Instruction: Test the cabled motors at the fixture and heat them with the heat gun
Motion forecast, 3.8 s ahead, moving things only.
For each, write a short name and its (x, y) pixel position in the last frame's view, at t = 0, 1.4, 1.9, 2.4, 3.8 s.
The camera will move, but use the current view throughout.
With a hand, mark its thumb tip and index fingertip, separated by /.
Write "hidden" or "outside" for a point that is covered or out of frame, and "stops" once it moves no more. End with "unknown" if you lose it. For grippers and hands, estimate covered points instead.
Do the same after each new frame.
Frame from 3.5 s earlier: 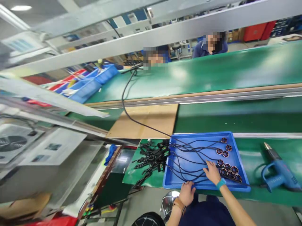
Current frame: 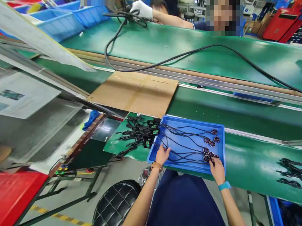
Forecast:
blue tray of cabled motors: (189, 145) (126, 139) (126, 139) hidden hidden
round motor with black cable and adapter: hidden hidden (146, 156) outside (58, 155)
left hand: (170, 148)/(166, 146) (137, 143)/(144, 148) (134, 139)/(135, 141) (3, 169)/(24, 172) (49, 168)/(71, 164)

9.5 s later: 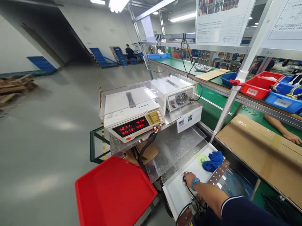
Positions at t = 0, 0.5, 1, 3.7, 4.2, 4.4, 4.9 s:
round motor with black cable and adapter: hidden hidden (186, 182) hidden (186, 174) (186, 174) (186, 177)

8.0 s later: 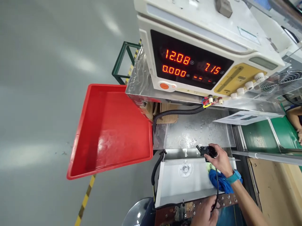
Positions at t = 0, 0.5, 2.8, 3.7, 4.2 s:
round motor with black cable and adapter: (212, 154) (208, 155) (201, 151) stops
black pump housing: (206, 151) (203, 153) (197, 149) stops
left hand: (218, 209)/(220, 197) (196, 173)/(197, 163) (192, 108)/(177, 86) stops
right hand: (207, 154)/(209, 145) (204, 155)/(207, 155) (197, 150)/(200, 150) stops

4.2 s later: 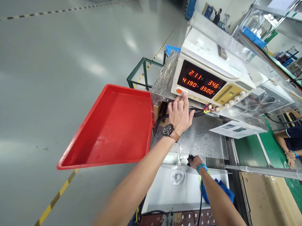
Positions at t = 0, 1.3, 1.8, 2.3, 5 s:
left hand: (194, 111)/(185, 94) (193, 111)/(184, 93) (193, 111)/(184, 94) (194, 111)/(184, 93) (192, 164)/(194, 164)

